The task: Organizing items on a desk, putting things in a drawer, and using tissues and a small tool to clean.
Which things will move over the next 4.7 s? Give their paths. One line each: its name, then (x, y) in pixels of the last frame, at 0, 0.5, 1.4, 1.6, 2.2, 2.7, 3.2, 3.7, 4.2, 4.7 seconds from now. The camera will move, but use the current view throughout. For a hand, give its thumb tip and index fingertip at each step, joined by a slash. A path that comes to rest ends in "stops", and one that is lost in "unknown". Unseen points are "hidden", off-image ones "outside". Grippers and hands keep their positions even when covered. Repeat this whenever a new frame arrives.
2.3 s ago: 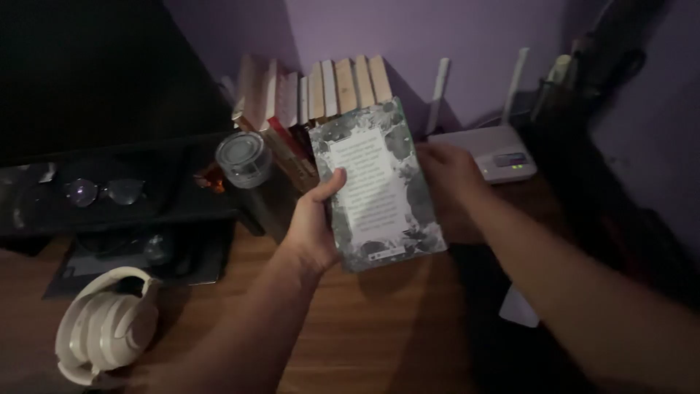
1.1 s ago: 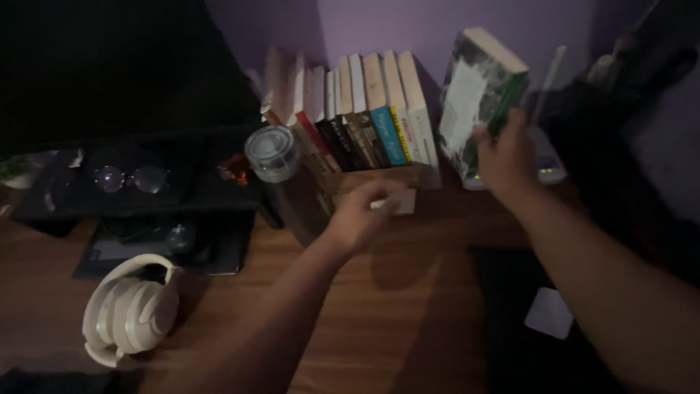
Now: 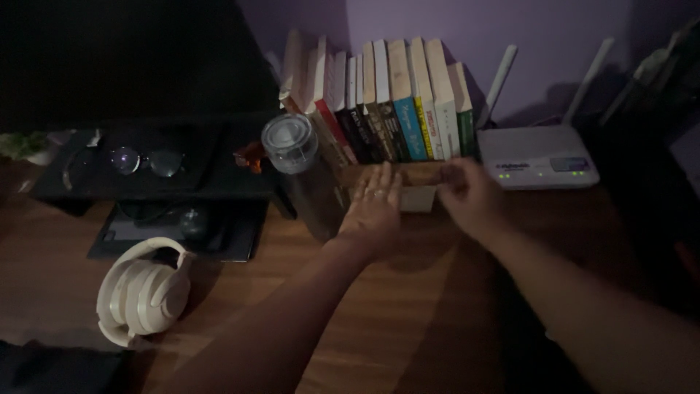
wooden desk clock: (398, 188) (399, 194) (410, 200) (411, 195) (421, 228) stops
small white rectangular device: (568, 336) (568, 336) (568, 336) (568, 336) (572, 352) outside outside outside outside hidden
long black drawstring bag: (536, 339) (536, 339) (536, 339) (536, 339) (536, 339) (536, 339) (536, 339) (563, 363) (555, 352) (507, 305)
left hand: (404, 228)/(395, 172) (394, 224)/(386, 181) (403, 238)/(399, 188) (405, 233)/(398, 183) (414, 360)/(419, 309) outside/(428, 376) outside outside/(491, 379) (453, 370)/(461, 353) outside
right hand: (440, 188)/(446, 164) (437, 193)/(433, 167) (451, 199)/(446, 171) (459, 193)/(454, 160) (597, 322)/(632, 322) outside/(586, 357) outside outside outside outside

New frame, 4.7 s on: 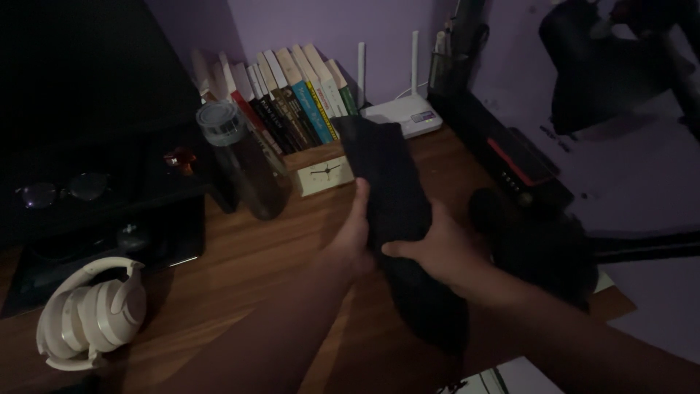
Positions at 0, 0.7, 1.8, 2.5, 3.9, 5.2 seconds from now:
long black drawstring bag: (400, 230) (397, 242) (392, 239) (415, 266) (458, 347) (477, 336)
small black case: (485, 209) hidden (378, 170) (398, 247) outside outside
left hand: (360, 175)/(394, 203) (390, 204)/(391, 216) (369, 196)/(381, 204) (368, 226)/(388, 247) outside outside
right hand: (385, 250)/(423, 200) (425, 188)/(433, 186) (387, 160)/(391, 143) (403, 241)/(410, 204) outside (492, 359)/(474, 354)

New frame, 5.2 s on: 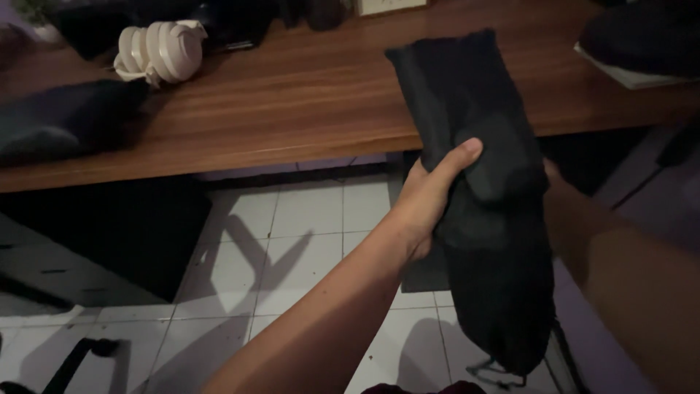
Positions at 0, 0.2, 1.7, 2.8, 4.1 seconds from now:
long black drawstring bag: (487, 202) (485, 201) (460, 216) (477, 298) (442, 329)
small black case: (500, 159) (503, 159) (482, 182) (489, 263) (568, 294)
black desk drawer with white interior: hidden hidden (560, 243) (574, 310) (516, 286)
left hand: (478, 143)/(462, 150) (480, 143)/(465, 147) (466, 160)/(452, 164) (477, 246)/(450, 241) (448, 306)/(422, 286)
right hand: (494, 164)/(476, 168) (477, 174)/(463, 176) (538, 279)/(514, 233) (583, 377)/(547, 340) (566, 278)/(558, 273)

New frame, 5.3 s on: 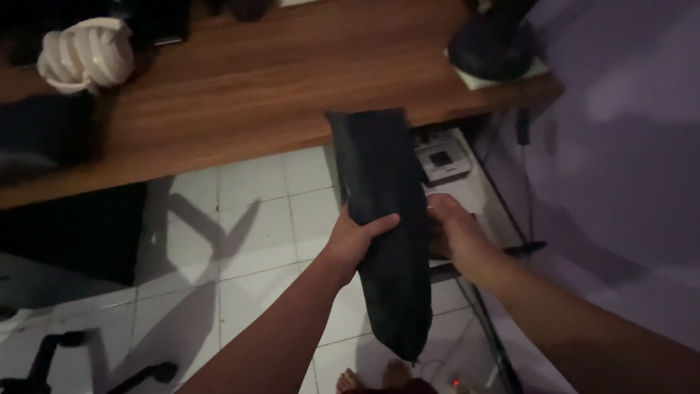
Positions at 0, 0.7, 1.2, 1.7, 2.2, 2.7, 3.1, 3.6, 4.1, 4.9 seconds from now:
small white rectangular device: hidden hidden (372, 226) (358, 222) (378, 218) (455, 206) (447, 212) (438, 215) (432, 216) (432, 216)
long black drawstring bag: (385, 232) (441, 270) (431, 228) (382, 201) (382, 207) stops
black desk drawer with white interior: (470, 219) (470, 219) (470, 219) (470, 219) (470, 219) (470, 219) (470, 219) (470, 219) (470, 219) (421, 227)
left hand: (399, 218)/(370, 202) (378, 209)/(401, 227) (368, 211)/(376, 211) (355, 209)/(365, 211) (372, 209)/(379, 208) (415, 263)/(407, 265) (440, 292)/(416, 270) (423, 292)/(409, 272) (378, 291)/(384, 270) (382, 282)/(389, 280)
right hand: (430, 197)/(422, 202) (450, 251)/(435, 230) (440, 215)/(439, 205) (384, 172)/(390, 151) (402, 198)/(394, 201) (462, 206)/(467, 194) (455, 205)/(448, 196) (448, 211)/(439, 201) (399, 287)/(399, 273) (451, 268)/(456, 274)

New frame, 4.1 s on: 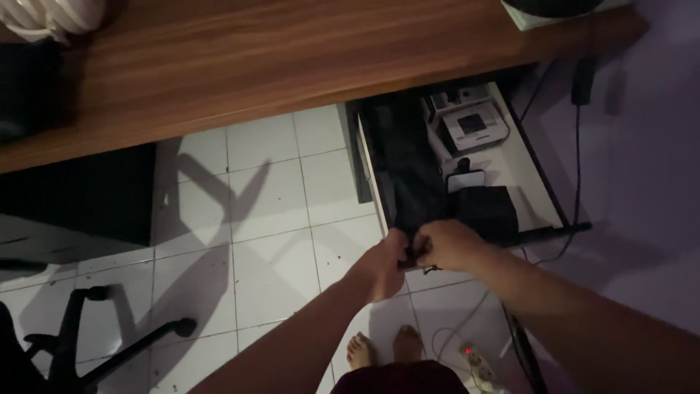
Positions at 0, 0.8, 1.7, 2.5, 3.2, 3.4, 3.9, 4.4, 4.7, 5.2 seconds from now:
black desk drawer with white interior: (465, 197) (460, 191) (448, 116) (457, 81) (463, 51) hidden hidden hidden hidden hidden
black leather pouch: (31, 90) (31, 90) (31, 90) (31, 90) (31, 90) (31, 90) (31, 90) (31, 90) (38, 76) (57, 77)
left hand: (394, 269)/(402, 243) (399, 257)/(406, 255) (386, 132)/(378, 133) (405, 142)/(414, 105) (442, 124)/(438, 60) (427, 23)/outside outside outside outside outside
right hand: (420, 264)/(418, 247) (479, 242)/(485, 250) (452, 141)/(470, 113) (435, 148)/(460, 93) (461, 117)/(450, 97) (460, 37)/outside outside outside outside outside

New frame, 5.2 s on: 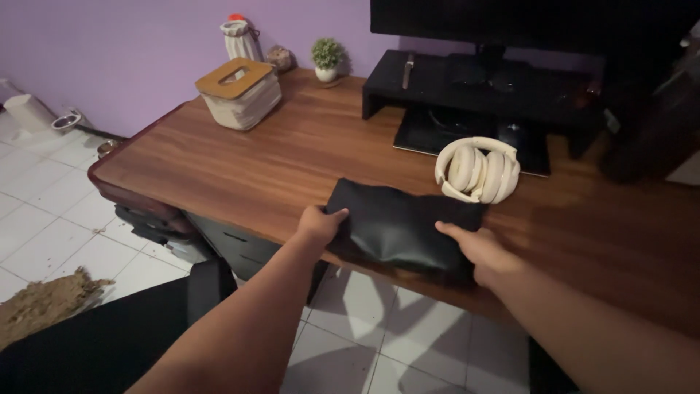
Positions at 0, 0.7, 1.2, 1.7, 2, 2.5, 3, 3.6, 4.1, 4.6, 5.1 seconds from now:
black leather pouch: (402, 230) (487, 284) outside hidden hidden hidden hidden hidden hidden hidden hidden
black office chair: (115, 334) (115, 334) (115, 334) (115, 334) (115, 334) (115, 334) outside hidden outside outside outside
left hand: (348, 211)/(336, 216) (397, 276)/(398, 264) outside unknown
right hand: (438, 225)/(442, 233) (640, 309)/(624, 298) unknown

